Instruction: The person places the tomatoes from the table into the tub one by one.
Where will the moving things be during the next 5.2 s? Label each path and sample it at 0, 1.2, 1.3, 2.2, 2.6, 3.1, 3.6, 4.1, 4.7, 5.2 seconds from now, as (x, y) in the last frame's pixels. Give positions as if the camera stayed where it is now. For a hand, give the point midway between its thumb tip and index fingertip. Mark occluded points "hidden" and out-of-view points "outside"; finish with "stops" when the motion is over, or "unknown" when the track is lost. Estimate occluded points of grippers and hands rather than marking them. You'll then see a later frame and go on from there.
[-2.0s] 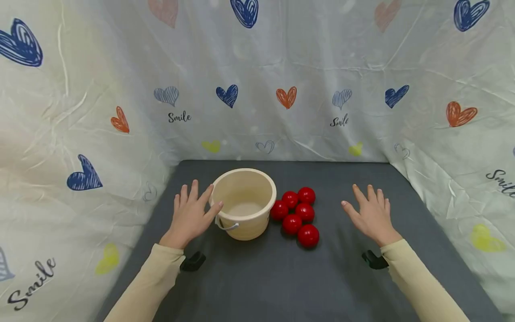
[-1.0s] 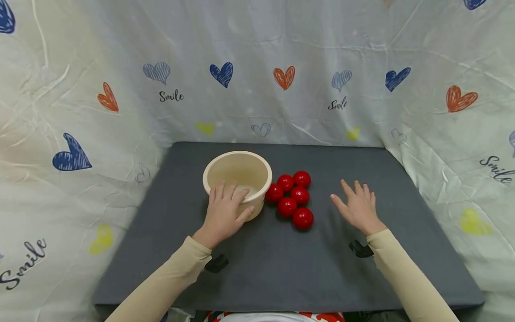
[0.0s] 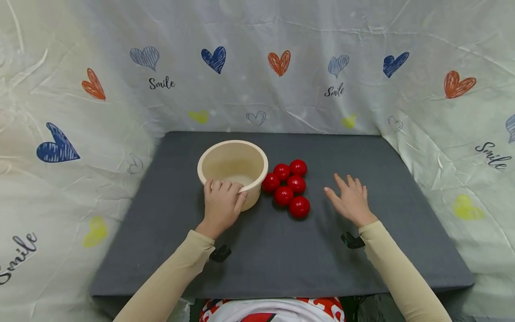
red tomato: (299, 207) (299, 207) (299, 207) (299, 207) (300, 208) (309, 200) (306, 168) (269, 150) (239, 163) (237, 170)

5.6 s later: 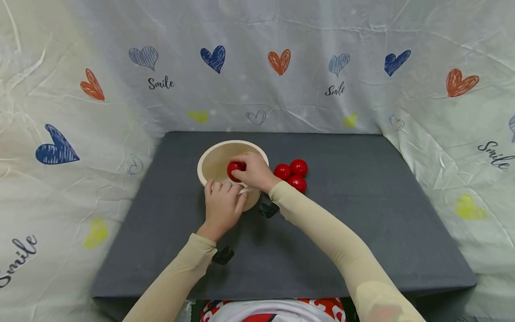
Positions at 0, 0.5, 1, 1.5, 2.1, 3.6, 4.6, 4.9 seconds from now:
red tomato: (237, 171) (235, 176) (230, 180) stops
red tomato: (290, 205) (290, 205) (290, 205) (290, 205) (290, 205) (294, 205) (268, 151) (251, 155)
right hand: (219, 164) (219, 164) (223, 162) (275, 149) (294, 180) (276, 198) (249, 148) (231, 152)

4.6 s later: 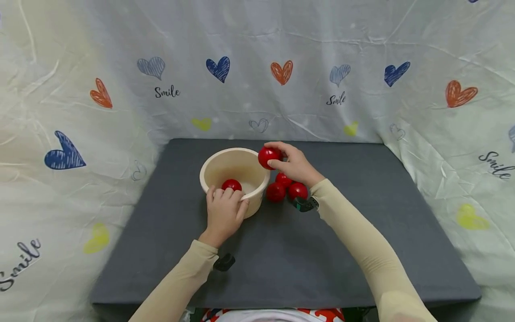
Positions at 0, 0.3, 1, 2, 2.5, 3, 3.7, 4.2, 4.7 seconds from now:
red tomato: (270, 157) (253, 162) (241, 172) (246, 185) (248, 191) stops
right hand: (251, 154) (234, 159) (222, 169) (223, 171) (229, 165) (278, 157) (281, 184) stops

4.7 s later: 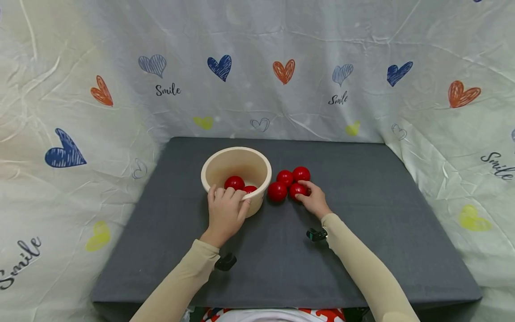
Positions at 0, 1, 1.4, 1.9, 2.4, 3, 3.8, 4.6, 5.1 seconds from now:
red tomato: (299, 191) (271, 153) (243, 164) (238, 175) (237, 178) hidden hidden hidden hidden
right hand: (281, 187) (255, 150) (228, 162) (222, 171) (220, 175) (222, 173) (251, 147) (283, 164) (283, 169)

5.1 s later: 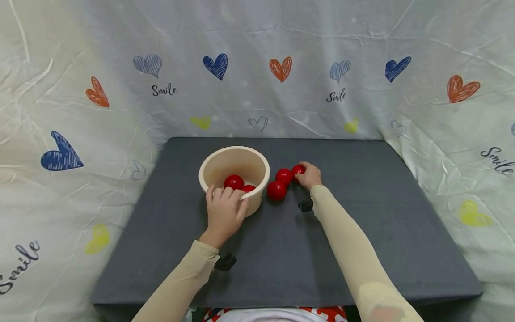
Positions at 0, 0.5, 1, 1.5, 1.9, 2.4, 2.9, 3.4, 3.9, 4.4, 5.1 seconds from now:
red tomato: (299, 173) (299, 174) (305, 166) (292, 149) (263, 142) (242, 159) (237, 170) (238, 173) (246, 178) stops
right hand: (282, 168) (282, 168) (288, 161) (276, 145) (249, 140) (227, 156) (221, 167) (221, 169) (225, 166) (246, 150) (285, 155)

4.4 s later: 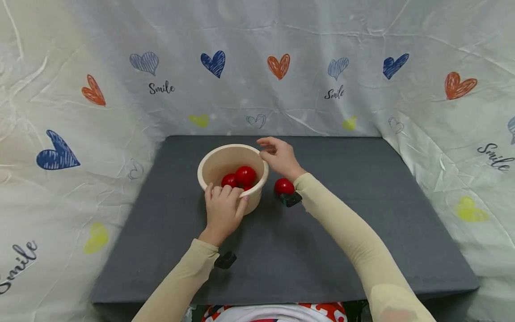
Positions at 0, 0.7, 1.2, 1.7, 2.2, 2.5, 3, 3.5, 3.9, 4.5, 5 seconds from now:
red tomato: (291, 178) (291, 178) (295, 177) (296, 177) (296, 178) (298, 176) (297, 154) (283, 137) (261, 140) (239, 162) (235, 173)
right hand: (245, 148) (284, 153) (281, 170) (280, 172) (280, 172) (282, 170) (281, 150) (268, 135) (245, 138) (223, 159) (224, 164)

